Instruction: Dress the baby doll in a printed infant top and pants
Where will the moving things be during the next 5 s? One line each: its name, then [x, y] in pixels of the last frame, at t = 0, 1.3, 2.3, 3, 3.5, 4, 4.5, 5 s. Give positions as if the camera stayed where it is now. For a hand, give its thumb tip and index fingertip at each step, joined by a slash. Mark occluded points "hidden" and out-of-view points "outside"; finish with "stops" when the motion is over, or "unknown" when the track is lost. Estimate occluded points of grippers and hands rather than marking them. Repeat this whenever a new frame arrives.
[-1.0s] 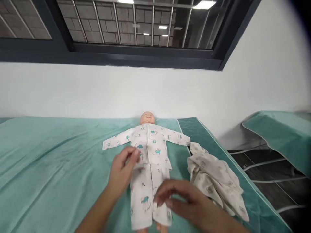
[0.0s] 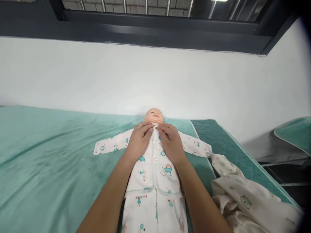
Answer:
left hand: [152, 128]/[157, 126] [148, 131]/[157, 127] [149, 132]/[158, 130] [150, 132]/[161, 128] [151, 132]/[157, 129] [152, 134]/[154, 134] [153, 146]/[156, 143] [153, 145]/[157, 141]
right hand: [161, 130]/[155, 129] [159, 137]/[155, 127] [160, 136]/[155, 131] [161, 135]/[157, 124] [161, 136]/[158, 127] [162, 137]/[159, 134] [162, 147]/[161, 144] [161, 148]/[158, 146]

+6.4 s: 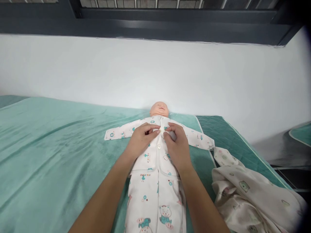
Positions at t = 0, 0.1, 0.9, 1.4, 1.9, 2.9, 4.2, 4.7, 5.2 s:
white and teal printed infant top: [159, 144] [159, 143] [159, 143] [159, 143] [159, 144] [159, 144] [136, 137] [134, 141] [131, 144]
left hand: [159, 131]/[162, 128] [159, 131]/[162, 129] [161, 132]/[164, 133] [158, 143]/[158, 146] [159, 147]/[158, 148] [159, 147]/[158, 146] [127, 125]/[127, 127] [138, 126]/[139, 120] [127, 125]/[132, 121]
right hand: [168, 134]/[166, 131] [167, 134]/[166, 133] [168, 133]/[166, 133] [166, 141]/[165, 143] [162, 148]/[162, 149] [161, 145]/[161, 149] [189, 133]/[188, 130] [178, 128]/[174, 123] [184, 126]/[179, 123]

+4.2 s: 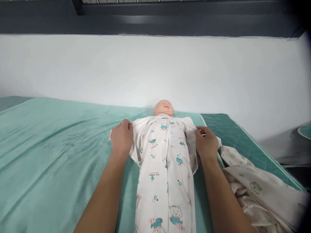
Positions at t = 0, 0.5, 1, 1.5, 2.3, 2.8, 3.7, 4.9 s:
baby doll: [165, 146] [165, 146] [165, 146] [165, 146] [172, 146] [166, 149] [168, 146] [163, 142]
white and teal printed infant top: [141, 136] [139, 140] [136, 143] [135, 149] [140, 148] [140, 151] [192, 140] [197, 145]
left hand: [132, 124]/[132, 126] [143, 125]/[144, 119] [132, 124]/[136, 120] [135, 123]/[136, 121] [127, 128]/[133, 124] [135, 129]/[136, 120] [144, 123]/[147, 117] [189, 133]/[190, 129]
right hand: [196, 131]/[194, 128] [184, 127]/[180, 122] [190, 124]/[185, 121] [140, 126]/[139, 125] [155, 120]/[156, 118] [148, 125]/[147, 122] [199, 130]/[197, 125] [200, 130]/[200, 129]

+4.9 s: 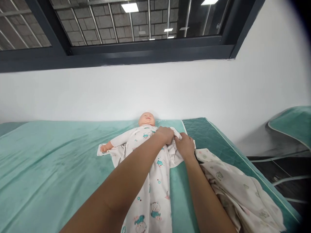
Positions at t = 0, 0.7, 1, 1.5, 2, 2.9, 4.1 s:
baby doll: [148, 151] [142, 150] [138, 150] [138, 154] [141, 155] stops
white and teal printed infant top: [175, 151] [173, 149] [171, 150] [172, 152] [169, 152] [170, 157] [170, 157]
white and teal printed infant pants: [150, 183] [150, 183] [150, 183] [150, 183] [150, 183] [142, 184] [148, 194]
left hand: [169, 140]/[170, 137] [162, 133]/[165, 128] [157, 131]/[161, 127] [162, 137]/[163, 132] [164, 139]/[166, 135] [135, 142]/[134, 141] [130, 143]/[130, 152]
right hand: [177, 137]/[178, 136] [181, 136]/[180, 134] [182, 137]/[182, 134] [183, 137]/[186, 132] [179, 136]/[177, 131] [146, 145]/[148, 136] [147, 147]/[149, 152]

